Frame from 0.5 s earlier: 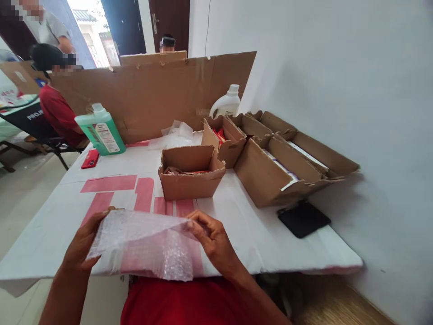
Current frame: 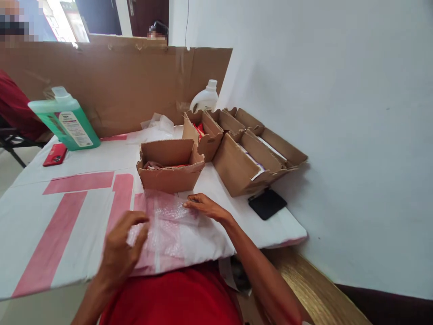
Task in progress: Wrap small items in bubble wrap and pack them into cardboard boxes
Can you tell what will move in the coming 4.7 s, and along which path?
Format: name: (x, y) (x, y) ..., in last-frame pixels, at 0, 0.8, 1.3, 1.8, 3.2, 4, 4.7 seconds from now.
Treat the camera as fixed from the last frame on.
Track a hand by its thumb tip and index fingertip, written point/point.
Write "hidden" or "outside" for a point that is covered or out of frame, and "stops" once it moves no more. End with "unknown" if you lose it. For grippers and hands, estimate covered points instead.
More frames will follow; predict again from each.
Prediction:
clear bubble wrap sheet: (164, 227) (174, 228) (170, 230) (169, 243) (166, 236) (168, 237) (171, 228)
left hand: (144, 223)/(145, 217) (162, 226)/(165, 210) (148, 257)/(145, 226) (130, 266)/(146, 253) (162, 261)/(170, 245) (167, 262)/(176, 245) (163, 264)/(172, 240)
right hand: (182, 203)/(194, 208) (146, 232)/(152, 206) (198, 245)/(199, 209) (207, 254)/(194, 242) (194, 228)/(200, 238) (193, 249)/(193, 232) (178, 255)/(177, 239)

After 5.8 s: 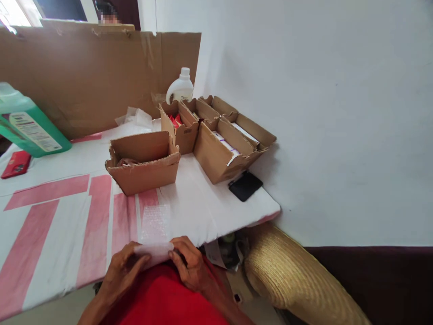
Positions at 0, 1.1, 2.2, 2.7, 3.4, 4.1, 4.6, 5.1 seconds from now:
cardboard box with brown and red snack packets: (143, 164) (143, 164) (143, 164) (143, 164) (143, 164) (143, 167) (134, 178) (14, 192)
clear bubble wrap sheet: (155, 237) (154, 232) (153, 234) (152, 221) (146, 163) stops
left hand: (147, 256)/(147, 254) (142, 256)/(154, 241) (160, 248)/(159, 227) (136, 228)/(151, 218) (140, 162)/(141, 167) (117, 179)/(117, 168) (114, 201)/(101, 184) (38, 217)/outside
right hand: (174, 253)/(168, 253) (167, 249)/(161, 238) (156, 238)/(153, 218) (159, 223)/(157, 222) (148, 149)/(154, 152) (166, 176)/(171, 159) (162, 189)/(166, 168) (72, 176)/(62, 163)

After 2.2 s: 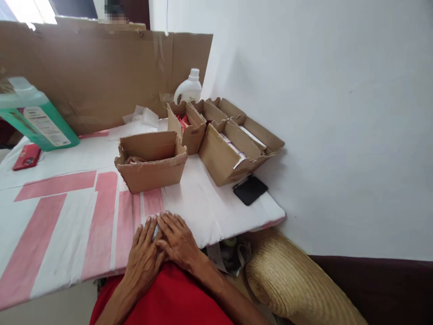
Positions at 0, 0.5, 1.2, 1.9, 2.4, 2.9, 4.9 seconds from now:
cardboard box with brown and red snack packets: (151, 163) (151, 163) (151, 163) (151, 165) (144, 175) (35, 182) (52, 155)
cardboard box with red snack packets: (186, 127) (186, 127) (186, 127) (186, 127) (186, 127) (186, 127) (181, 139)
clear bubble wrap sheet: (157, 231) (158, 218) (154, 161) (154, 160) (154, 160) (154, 160) hidden
left hand: (163, 246)/(164, 225) (142, 225)/(157, 215) (149, 160)/(149, 165) (126, 175)/(126, 165) (122, 197)/(110, 179) (49, 208)/(3, 207) (132, 176)/(119, 164)
right hand: (160, 235)/(158, 216) (164, 221)/(162, 220) (157, 147)/(163, 150) (174, 175)/(178, 158) (169, 187)/(174, 167) (82, 170)/(73, 157) (180, 155)/(177, 156)

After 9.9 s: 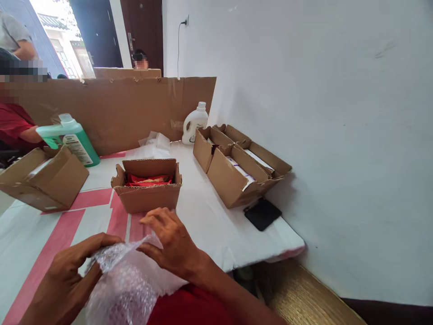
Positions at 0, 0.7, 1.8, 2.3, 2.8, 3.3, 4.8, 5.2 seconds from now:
clear bubble wrap sheet: (129, 282) (153, 255) (158, 250) (162, 254) (161, 263) (154, 248) (156, 250) (159, 249)
left hand: (118, 256)/(117, 248) (123, 235)/(122, 237) (146, 249)/(134, 228) (126, 300)/(132, 267) (110, 285)/(121, 274) (116, 272)/(111, 273) (114, 258)/(110, 251) (156, 271)/(161, 250)
right hand: (134, 248)/(138, 228) (191, 223)/(192, 222) (181, 238)/(186, 215) (213, 280)/(198, 247) (214, 257)/(207, 253) (210, 240)/(212, 250) (200, 232)/(210, 244) (204, 234)/(209, 242)

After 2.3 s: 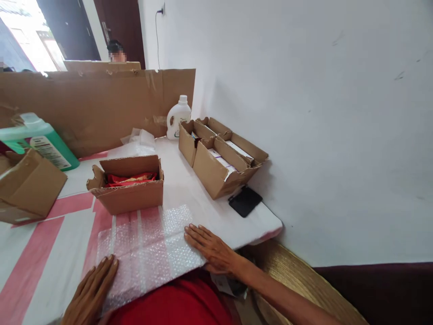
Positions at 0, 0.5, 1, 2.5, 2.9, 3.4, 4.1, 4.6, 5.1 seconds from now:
clear bubble wrap sheet: (149, 253) (147, 262) (140, 248) (142, 250) (146, 248) (142, 252) (145, 249) (177, 231) (174, 234)
left hand: (113, 305)/(116, 271) (94, 293)/(106, 279) (99, 279)/(95, 280) (97, 264)/(92, 257) (144, 271)/(147, 249) (144, 278)/(148, 258) (147, 271)/(150, 248) (175, 274)/(175, 240) (157, 281)/(166, 259)
right hand: (200, 270)/(184, 241) (200, 249)/(193, 246) (196, 233)/(198, 242) (185, 226)/(196, 236) (191, 227)/(196, 235) (130, 294)/(133, 250) (171, 248)/(173, 252) (194, 225)/(185, 221) (179, 280)/(175, 252)

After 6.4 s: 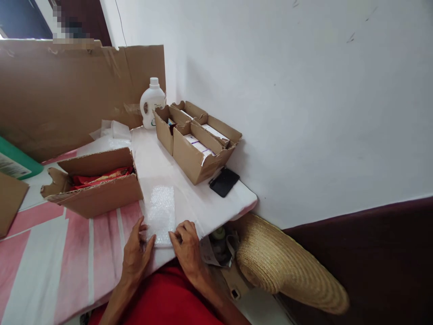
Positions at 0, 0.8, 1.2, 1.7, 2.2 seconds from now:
clear bubble wrap sheet: (161, 218) (163, 221) (169, 218) (169, 218) (169, 222)
left hand: (152, 234)/(144, 218) (158, 236)/(167, 230) (161, 214)/(167, 202) (169, 235)/(175, 220) (168, 236)/(174, 228)
right hand: (173, 231)/(174, 240) (181, 242)/(169, 237) (176, 225)/(176, 214) (175, 222)/(172, 205) (170, 208)/(167, 205)

